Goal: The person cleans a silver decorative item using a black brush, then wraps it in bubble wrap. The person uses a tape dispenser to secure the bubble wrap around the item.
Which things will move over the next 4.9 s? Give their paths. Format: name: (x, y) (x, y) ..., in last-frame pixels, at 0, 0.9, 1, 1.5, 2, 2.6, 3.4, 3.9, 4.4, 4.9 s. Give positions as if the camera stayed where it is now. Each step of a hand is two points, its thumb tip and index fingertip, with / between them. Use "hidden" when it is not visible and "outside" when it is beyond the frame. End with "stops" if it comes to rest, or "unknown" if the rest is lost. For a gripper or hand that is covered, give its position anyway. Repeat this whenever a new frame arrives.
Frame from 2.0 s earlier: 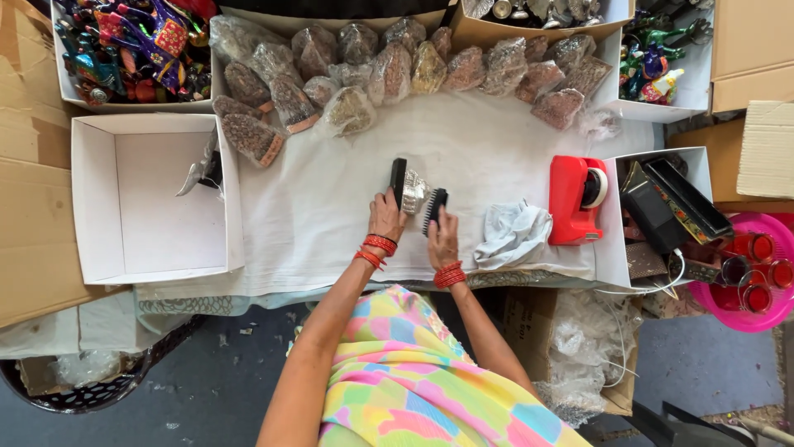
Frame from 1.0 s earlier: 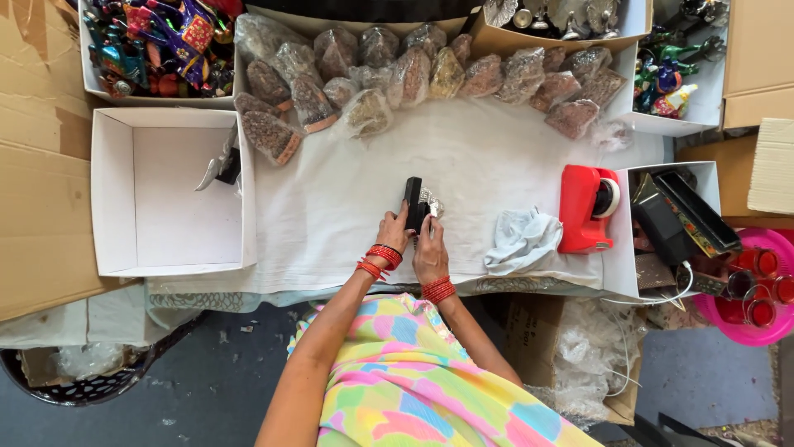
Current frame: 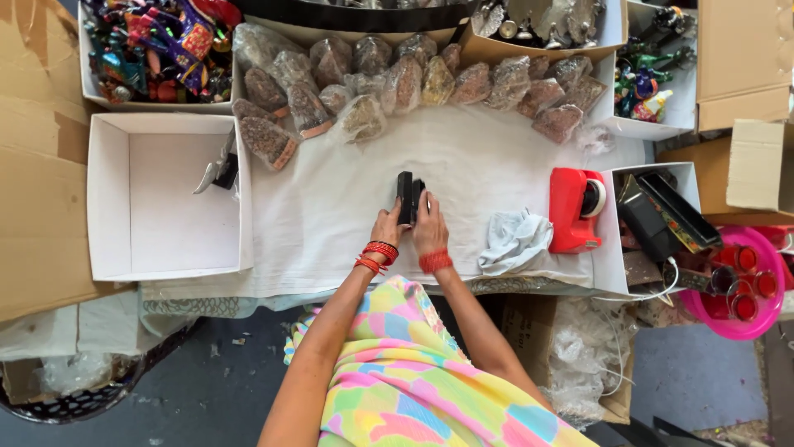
black brush: (418, 200) (415, 203) (414, 191) (414, 198) (416, 208) (417, 212) (419, 190) (427, 211) (418, 198) (414, 172)
right hand: (420, 215)/(424, 190) (418, 223)/(421, 193) (412, 214)/(420, 179) (418, 216)/(419, 188) (424, 231)/(421, 202) (430, 235)/(423, 204) (430, 212)/(426, 182) (439, 238)/(433, 206) (435, 220)/(424, 190) (428, 196)/(421, 164)

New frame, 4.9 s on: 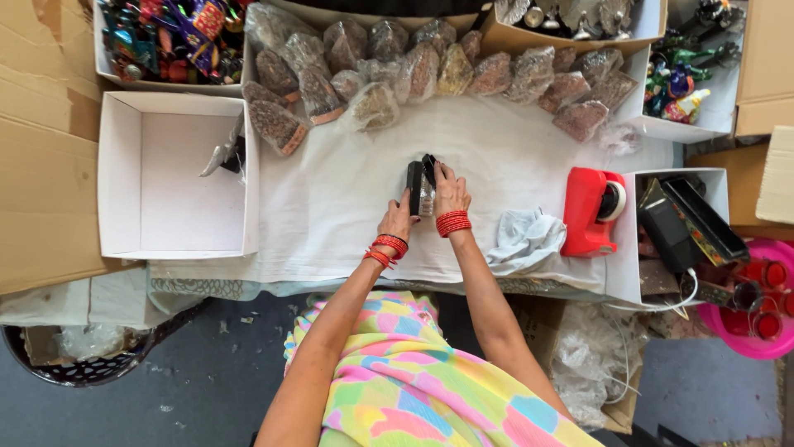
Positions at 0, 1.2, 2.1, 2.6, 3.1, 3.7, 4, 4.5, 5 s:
silver ornament on black base: (418, 189) (421, 188) (415, 178) (418, 178) (415, 228) (414, 218) (417, 214) (412, 190) (423, 194)
black brush: (431, 171) (442, 179) (442, 197) (445, 178) (443, 224) (441, 229) (441, 200) (440, 201) (438, 228)
left hand: (418, 220)/(407, 188) (419, 218)/(405, 192) (419, 206)/(398, 170) (418, 207)/(403, 176) (417, 245)/(399, 233) (415, 232)/(399, 220) (416, 228)/(401, 215) (411, 209)/(400, 197) (411, 205)/(405, 194)
right hand: (442, 197)/(439, 164) (448, 200)/(451, 171) (447, 218)/(448, 184) (449, 189)/(456, 168) (446, 240)/(452, 214) (443, 239)/(451, 218) (446, 214)/(448, 191) (446, 216)/(449, 191) (442, 240)/(448, 216)

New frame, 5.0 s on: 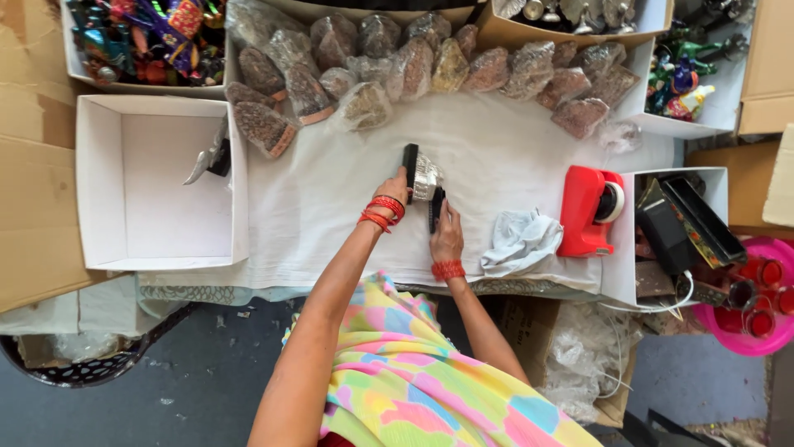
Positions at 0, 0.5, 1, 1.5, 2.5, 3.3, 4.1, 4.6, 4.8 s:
silver ornament on black base: (419, 174) (417, 171) (419, 174) (421, 190) (420, 187) stops
black brush: (435, 209) (436, 206) (439, 173) (437, 176) (439, 206) (429, 220) (428, 202) (428, 199) (423, 206)
left hand: (408, 186)/(401, 174) (407, 181)/(397, 162) (406, 186)/(405, 159) (402, 197)/(408, 178) (405, 191)/(404, 186) stops
right hand: (440, 221)/(445, 197) (439, 221)/(444, 195) (447, 197)/(445, 162) (447, 191)/(444, 165) (444, 216)/(448, 192) (440, 233)/(435, 206) (430, 218)/(429, 196) (432, 222)/(431, 194) (431, 229)/(427, 198)

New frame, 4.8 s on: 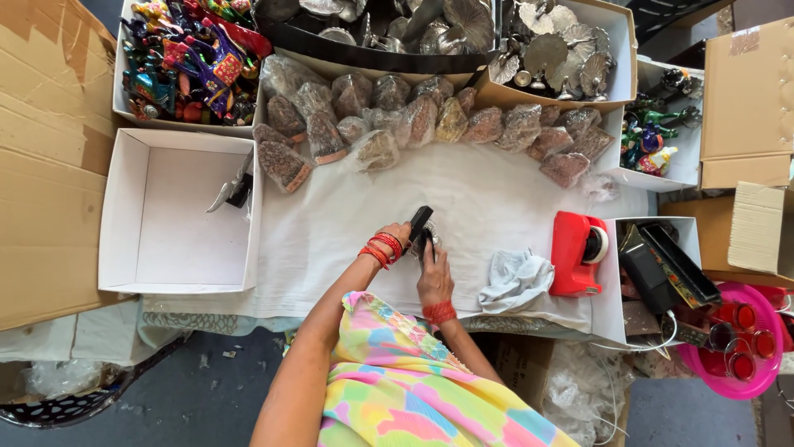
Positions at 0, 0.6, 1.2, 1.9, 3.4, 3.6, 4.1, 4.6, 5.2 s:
black brush: (424, 247) (423, 244) (425, 239) (427, 239) (429, 244) (425, 222) (430, 251) (426, 218) (426, 217)
left hand: (410, 236)/(404, 235) (410, 235)/(404, 228) (415, 243)/(402, 216) stops
right hand: (432, 269)/(428, 240) (425, 267)/(423, 239) (432, 261)/(426, 232) (434, 264)/(428, 232) (436, 266)/(429, 235) (431, 244)/(428, 214) (435, 271)/(432, 241) (431, 239)/(430, 210) (430, 238)/(430, 211)

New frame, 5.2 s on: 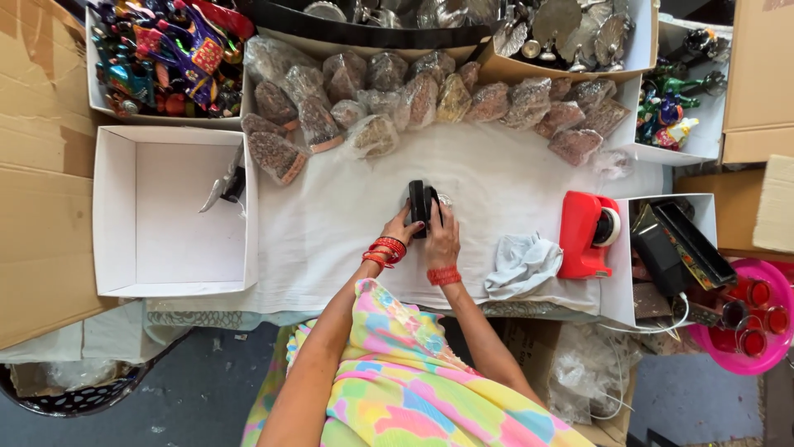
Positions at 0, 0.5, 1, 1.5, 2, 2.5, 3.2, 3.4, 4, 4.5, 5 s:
silver ornament on black base: (419, 205) (418, 201) (425, 202) (416, 196) (424, 210) (431, 214) (434, 209) (428, 198) (430, 186) (429, 187) (429, 193)
black brush: (431, 205) (430, 200) (433, 238) (430, 191) (437, 248) (441, 250) (449, 211) (444, 193) (440, 207) (439, 205) (442, 176)
left hand: (421, 224)/(408, 197) (422, 221)/(407, 196) (421, 221)/(408, 196) (421, 214)/(404, 191) (431, 205)/(408, 179) (439, 222)/(419, 190) (431, 220)/(432, 189) (429, 211)/(427, 178) (431, 200)/(419, 169) (431, 201)/(417, 170) (429, 208)/(420, 177)
right hand: (435, 226)/(435, 199) (435, 219)/(433, 194) (440, 253)/(442, 228) (431, 212)/(436, 180) (444, 263)/(448, 238) (447, 263)/(451, 243) (454, 227)/(461, 205) (451, 213)/(454, 186) (446, 223)/(447, 199) (438, 222)/(444, 198) (453, 193)/(447, 167)

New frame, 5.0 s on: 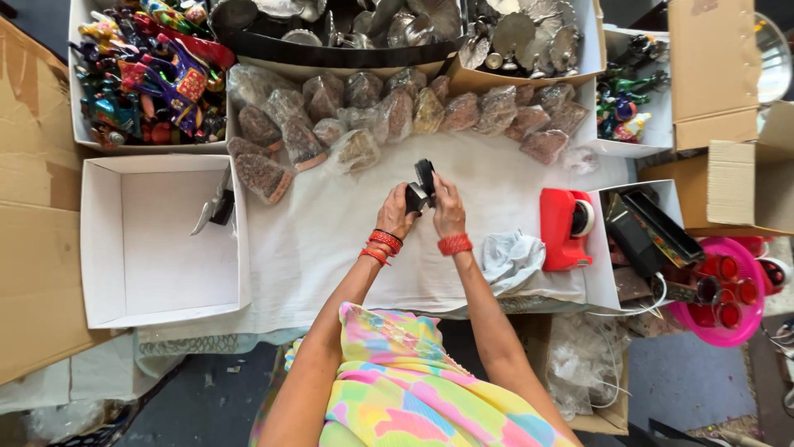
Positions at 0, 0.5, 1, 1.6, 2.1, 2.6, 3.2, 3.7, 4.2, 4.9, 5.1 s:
silver ornament on black base: (416, 197) (421, 199) (419, 211) (417, 217) (407, 227) (420, 217) stops
black brush: (427, 180) (432, 189) (430, 234) (441, 220) (424, 219) (442, 228) (445, 230) (447, 230) (447, 230) (444, 225) (446, 204)
left hand: (417, 212)/(406, 182) (418, 214)/(409, 184) (414, 224)/(413, 197) (411, 236)/(394, 216) (412, 232)/(408, 242) (423, 223)/(420, 234) (427, 219)/(420, 230) (432, 220)/(419, 230) (425, 220)/(419, 232) stops
right hand: (438, 195)/(431, 171) (439, 210)/(439, 186) (441, 249)/(439, 225) (449, 235)/(448, 215) (428, 233)/(425, 218) (450, 245)/(446, 229) (455, 245)/(449, 228) (458, 247)/(450, 231) (465, 243)/(449, 229) (465, 237)/(453, 225) (462, 218)/(451, 202)

